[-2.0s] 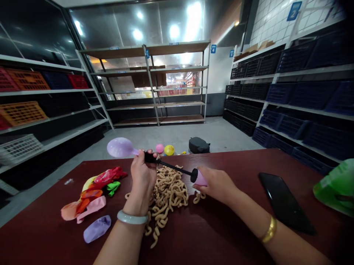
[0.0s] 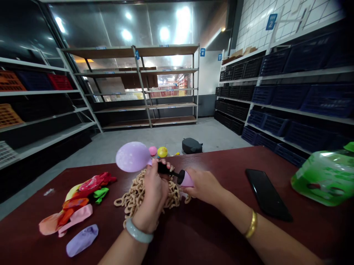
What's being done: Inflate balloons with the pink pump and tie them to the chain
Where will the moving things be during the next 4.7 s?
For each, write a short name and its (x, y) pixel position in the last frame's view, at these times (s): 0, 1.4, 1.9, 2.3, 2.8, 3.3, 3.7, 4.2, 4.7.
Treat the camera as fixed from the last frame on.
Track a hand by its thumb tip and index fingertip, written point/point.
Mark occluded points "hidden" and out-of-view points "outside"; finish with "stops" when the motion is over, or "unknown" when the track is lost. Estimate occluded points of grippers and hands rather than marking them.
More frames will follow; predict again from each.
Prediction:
lilac patterned balloon: (133, 157) (102, 157) (135, 161) (110, 156) (122, 157) (124, 154) (90, 159) (128, 164) (89, 159)
left hand: (156, 157)/(158, 161) (131, 153)/(134, 157) (167, 164)/(168, 168) (142, 155)/(143, 159) (155, 159)/(157, 163) (155, 158)/(155, 162) (130, 154)/(133, 157) (168, 164)/(168, 168) (130, 153)/(131, 157)

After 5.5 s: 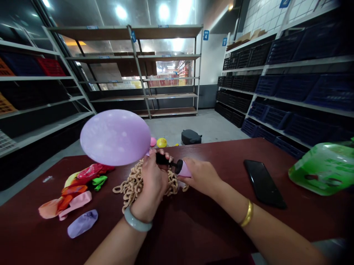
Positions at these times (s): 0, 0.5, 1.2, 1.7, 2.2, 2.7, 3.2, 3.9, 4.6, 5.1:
lilac patterned balloon: (116, 138) (83, 151) (111, 139) (78, 147) (113, 147) (59, 149) (114, 142) (60, 145) (112, 134) (84, 145)
pink hand pump with black nozzle: (185, 169) (191, 167) (186, 168) (192, 165) (186, 170) (189, 167) (186, 170) (190, 168) (186, 169) (191, 167)
left hand: (155, 148)/(155, 153) (130, 144)/(133, 149) (152, 148)/(152, 152) (134, 143)/(136, 148) (162, 152)/(164, 156) (124, 143)/(127, 144) (159, 151)/(161, 156) (126, 143)/(129, 148) (151, 146)/(152, 151) (134, 144)/(137, 150)
right hand: (179, 177)/(184, 164) (185, 174)/(188, 160) (179, 176)/(184, 162) (185, 172)/(190, 158) (179, 178)/(184, 163) (184, 175)/(186, 157) (180, 177)/(183, 161) (184, 175)/(186, 160) (181, 177)/(183, 161) (185, 174)/(188, 159)

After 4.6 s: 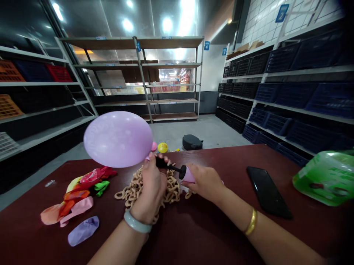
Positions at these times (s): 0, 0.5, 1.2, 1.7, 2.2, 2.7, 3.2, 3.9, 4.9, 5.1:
lilac patterned balloon: (118, 139) (92, 149) (104, 147) (102, 147) (100, 142) (72, 148) (116, 145) (65, 154) (61, 155) (95, 155)
left hand: (155, 151)/(156, 156) (139, 149)/(141, 154) (148, 151)/(151, 156) (149, 151)/(149, 157) (155, 152)/(155, 158) (133, 146)/(133, 153) (167, 157)/(166, 163) (133, 149)/(135, 155) (131, 149)/(132, 153) (147, 152)/(148, 158)

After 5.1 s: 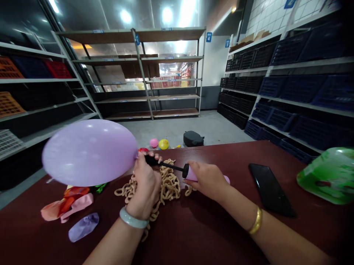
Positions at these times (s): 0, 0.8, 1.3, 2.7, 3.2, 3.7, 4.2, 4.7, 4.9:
lilac patterned balloon: (90, 152) (79, 147) (109, 148) (105, 147) (74, 151) (119, 150) (110, 140) (89, 118) (119, 116)
pink hand pump with black nozzle: (192, 173) (192, 174) (192, 175) (191, 175) (191, 174) (194, 175) (194, 176) (212, 164) (214, 168)
left hand: (145, 150)/(146, 155) (131, 145)/(134, 151) (154, 151)/(155, 157) (166, 156)/(166, 161) (129, 147)/(131, 151) (163, 155)/(164, 159) (158, 153)/(160, 156) (137, 150)/(136, 154) (140, 150)/(138, 157)
right hand: (186, 180)/(189, 164) (186, 182)/(188, 168) (184, 184)/(187, 168) (183, 184)/(186, 168) (187, 181)/(189, 167) (184, 182)/(184, 159) (186, 179)/(182, 163) (205, 166)/(209, 156) (207, 169)/(211, 159)

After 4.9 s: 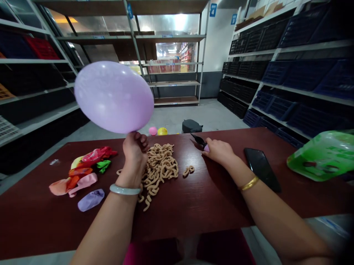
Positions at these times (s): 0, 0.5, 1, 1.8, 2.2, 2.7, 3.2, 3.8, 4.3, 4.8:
lilac patterned balloon: (114, 97) (113, 99) (109, 94) (107, 115) (118, 97) (131, 108) (133, 106) (142, 109) (161, 113) (153, 110)
pink hand pump with black nozzle: (210, 150) (213, 157) stops
short tan chain piece: hidden hidden (165, 149) (165, 157) (166, 154) (161, 138) (160, 145) (163, 135) (144, 137) (158, 138)
left hand: (138, 133)/(136, 139) (145, 133)/(144, 138) (145, 132)/(144, 135) (143, 130)/(144, 135) (146, 133)/(145, 136) (152, 134)/(152, 137) (161, 137)/(162, 140) (161, 137)/(156, 143) (165, 140)/(160, 144) (163, 137)/(157, 144)
right hand: (203, 153)/(208, 144) (167, 164)/(163, 162) (165, 141)/(164, 143) (166, 164)/(161, 165) (163, 147)/(164, 149) (155, 125)/(151, 123) (159, 142)/(157, 143) (162, 130)/(161, 132) (132, 131)/(132, 132) (164, 139)/(163, 147)

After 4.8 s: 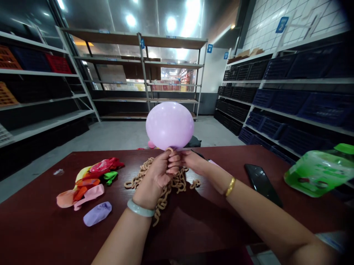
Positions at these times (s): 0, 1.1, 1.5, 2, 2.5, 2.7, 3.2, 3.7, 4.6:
lilac patterned balloon: (170, 126) (183, 131) (183, 126) (178, 129) (182, 130) (181, 127) (183, 124) (182, 124) (180, 119)
short tan chain piece: (171, 151) (175, 154) (180, 158) (183, 159) (184, 157) (184, 157) (182, 158) (185, 157) (183, 160)
left hand: (176, 150)/(171, 157) (178, 153)/(178, 158) (180, 155)/(181, 159) (181, 157)/(182, 158) (182, 155)/(184, 160) (183, 156)/(185, 159) (183, 155)/(184, 159) (186, 156)/(188, 158) (184, 157)/(187, 158)
right hand: (176, 152)/(173, 159) (179, 161)/(179, 162) (185, 157)/(183, 157) (186, 156)/(185, 158) (187, 154)/(185, 155) (188, 154)/(187, 156) (187, 154)/(184, 156) (190, 154)/(189, 157) (187, 156)/(186, 158)

